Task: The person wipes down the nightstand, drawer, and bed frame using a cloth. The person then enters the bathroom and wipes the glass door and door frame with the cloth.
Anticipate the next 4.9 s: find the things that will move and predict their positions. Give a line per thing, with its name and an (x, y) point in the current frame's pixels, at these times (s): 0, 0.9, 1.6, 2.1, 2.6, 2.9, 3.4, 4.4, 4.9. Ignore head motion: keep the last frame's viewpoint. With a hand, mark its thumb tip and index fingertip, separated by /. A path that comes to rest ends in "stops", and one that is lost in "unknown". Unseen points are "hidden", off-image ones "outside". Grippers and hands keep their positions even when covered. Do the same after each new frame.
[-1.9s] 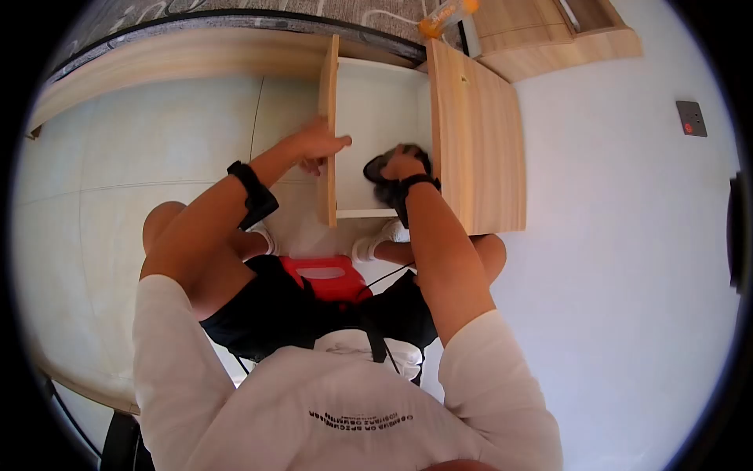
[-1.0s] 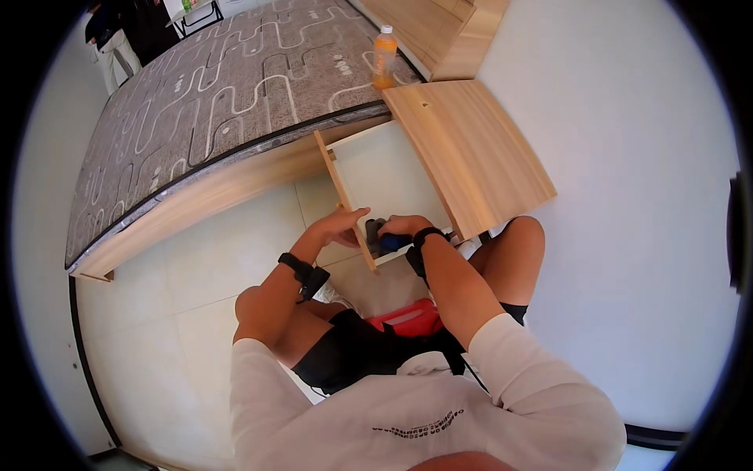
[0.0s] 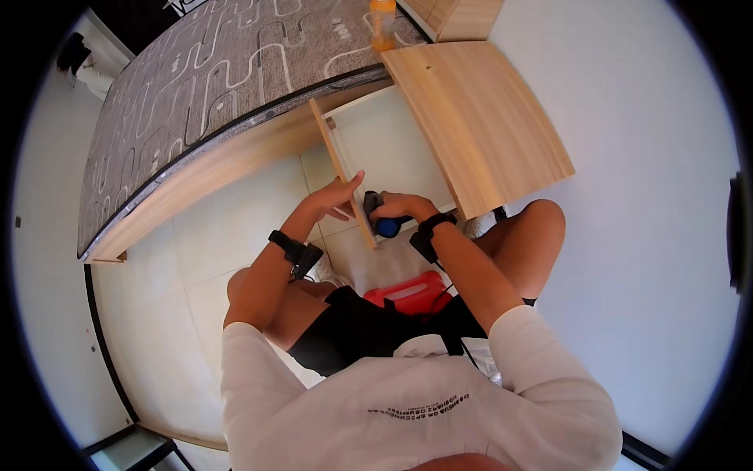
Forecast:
grey and blue cloth: (381, 215) (385, 224) (407, 213) (389, 225) (403, 207) (395, 152) (406, 141) (406, 137) (396, 116)
wooden drawer with yellow knob: (379, 164) (381, 158) (371, 164) (374, 163) (366, 163) (367, 166) (358, 164) (367, 158) (363, 160)
left hand: (366, 168)/(354, 181) (362, 191)/(350, 167) (337, 193)/(329, 169) (338, 193)/(326, 166) (338, 196)/(327, 172) (338, 197)/(326, 171) (338, 195)/(320, 169) (343, 194)/(327, 167) (342, 192)/(326, 166)
right hand: (374, 214)/(381, 211) (400, 233)/(383, 209) (414, 216)/(405, 207) (397, 222)/(396, 200) (403, 203)/(398, 186) (399, 147)/(393, 130) (417, 143)/(419, 116) (408, 128)/(412, 101) (399, 102)/(400, 82)

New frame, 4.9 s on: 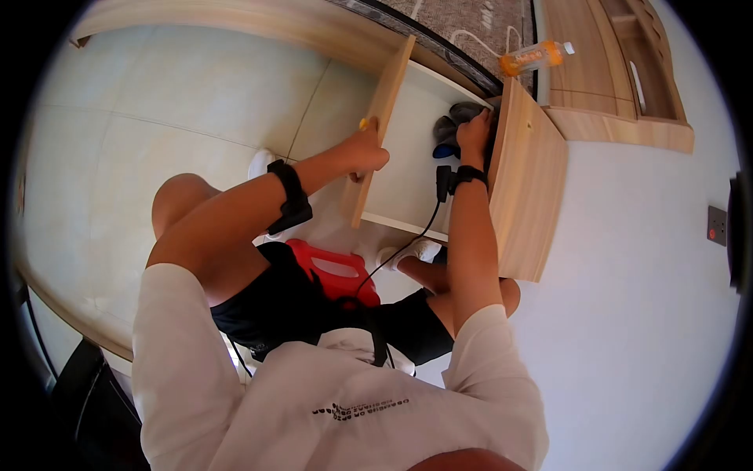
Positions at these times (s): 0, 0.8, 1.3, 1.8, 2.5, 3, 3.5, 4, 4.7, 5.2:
grey and blue cloth: (453, 126) (413, 218) (412, 220) (421, 231) (546, 249) (547, 224) (521, 199) (526, 126) (504, 243) (510, 205)
wooden drawer with yellow knob: (415, 146) (420, 180) (424, 184) (426, 187) (485, 181) (483, 201) (557, 236) stops
left hand: (377, 160)/(374, 117) (382, 165)/(385, 127) (378, 162)/(381, 132) (385, 164)/(386, 135) (461, 159)/(447, 144) (468, 184)/(467, 157) (526, 187)/(538, 173) (518, 114)/(531, 110) (468, 234)/(484, 243) (495, 167)/(521, 187)
right hand: (468, 119)/(485, 107) (418, 241)/(413, 232) (409, 239)/(406, 225) (400, 256)/(401, 228) (553, 268)/(574, 247) (535, 225)/(543, 216) (510, 222)/(529, 194) (507, 234)/(517, 208) (525, 242)/(534, 220) (520, 225)/(530, 208)

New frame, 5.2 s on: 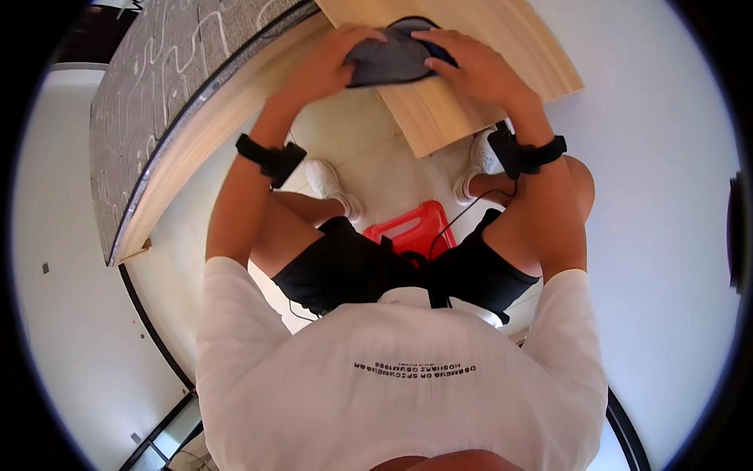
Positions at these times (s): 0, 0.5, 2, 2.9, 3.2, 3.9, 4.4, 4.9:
grey and blue cloth: (394, 54) (411, 126) (385, 78) (483, 114) (519, 107) (507, 122) (479, 120) (499, 106)
left hand: (337, 52)/(377, 32) (364, 112)/(395, 96) (348, 65)/(367, 40) (437, 117)/(472, 98) (497, 116)/(527, 94) (476, 160)/(502, 134) (455, 134)/(463, 154) (479, 123)/(481, 123)
right hand: (434, 54)/(421, 30) (451, 145)/(444, 129) (424, 113)/(414, 93) (498, 134)/(517, 113) (538, 109)/(555, 89) (518, 137)/(524, 101) (488, 102)/(497, 84) (519, 89)/(521, 88)

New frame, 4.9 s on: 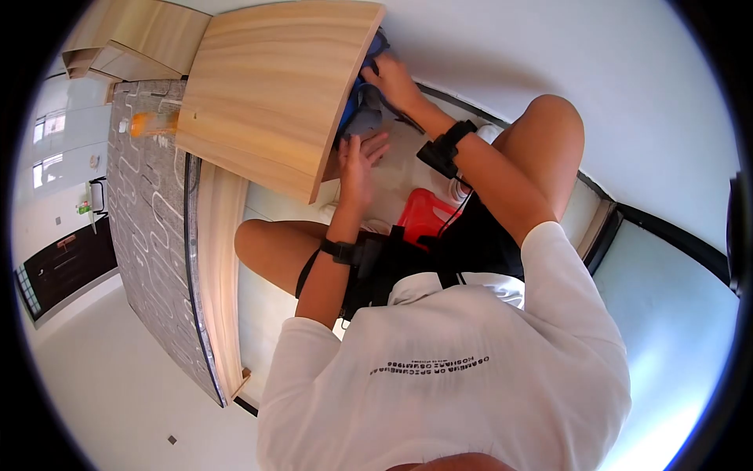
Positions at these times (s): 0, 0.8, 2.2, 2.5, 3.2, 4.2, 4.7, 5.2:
grey and blue cloth: (365, 94) (355, 143) (352, 137) (382, 84) (387, 104) (377, 82) (380, 103) (377, 91)
left hand: (352, 130)/(363, 122) (341, 163)/(348, 162) (379, 168)/(378, 156) (320, 153)/(312, 123) (329, 163)/(300, 105) stops
right hand: (362, 65)/(368, 59) (352, 134)/(366, 134) (359, 110)/(358, 108) (363, 87)/(355, 86) (371, 115)/(374, 108) (366, 68)/(380, 46) (370, 86)/(376, 76) (376, 69)/(382, 60)

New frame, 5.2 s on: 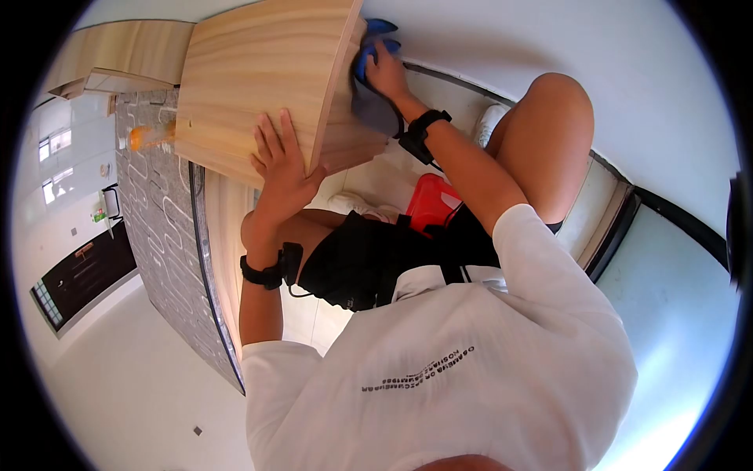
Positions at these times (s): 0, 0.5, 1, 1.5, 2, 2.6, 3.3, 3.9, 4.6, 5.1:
grey and blue cloth: (371, 80) (368, 90) (374, 116) (373, 173) (371, 173) (368, 182) (374, 173) (376, 160) (287, 167) (291, 167)
right hand: (367, 58)/(373, 47) (358, 73)/(364, 66) (351, 92)/(362, 91) (342, 169)/(351, 165) (343, 171)/(350, 167) (340, 173)/(349, 166) (357, 170)/(365, 162) (353, 155)/(355, 148) (290, 170)/(274, 159) (285, 166)/(270, 156)

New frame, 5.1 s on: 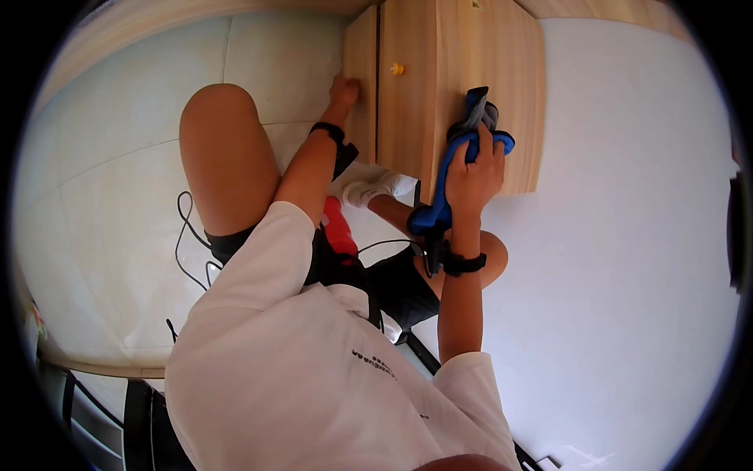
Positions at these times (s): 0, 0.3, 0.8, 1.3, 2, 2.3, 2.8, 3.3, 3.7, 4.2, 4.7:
grey and blue cloth: (467, 147) (435, 141) (328, 149) (317, 156) (334, 164) (344, 171) (326, 173) (304, 173) (346, 158) (310, 156) (320, 162)
wooden drawer with yellow knob: (362, 87) (352, 86) (349, 87) (349, 87) (350, 93) (344, 89) (334, 92) (328, 93) (327, 94) (318, 92) (308, 99)
left hand: (353, 75)/(349, 79) (331, 75)/(327, 78) (310, 78)/(306, 79) (309, 65)/(301, 77) (335, 99)/(307, 76) (327, 115)/(309, 82) (294, 117)/(283, 86) (289, 117)/(282, 94) (280, 117)/(273, 96) (270, 120)/(263, 100) (255, 129)/(251, 105)
right hand: (466, 138)/(478, 118) (425, 166)/(432, 141) (329, 136)/(335, 120) (316, 138)/(324, 125) (335, 159)/(336, 153) (350, 156)/(347, 148) (336, 155)/(337, 152) (317, 156)/(318, 151) (336, 151)/(341, 150) (314, 158)/(316, 150) (327, 164)/(327, 160)

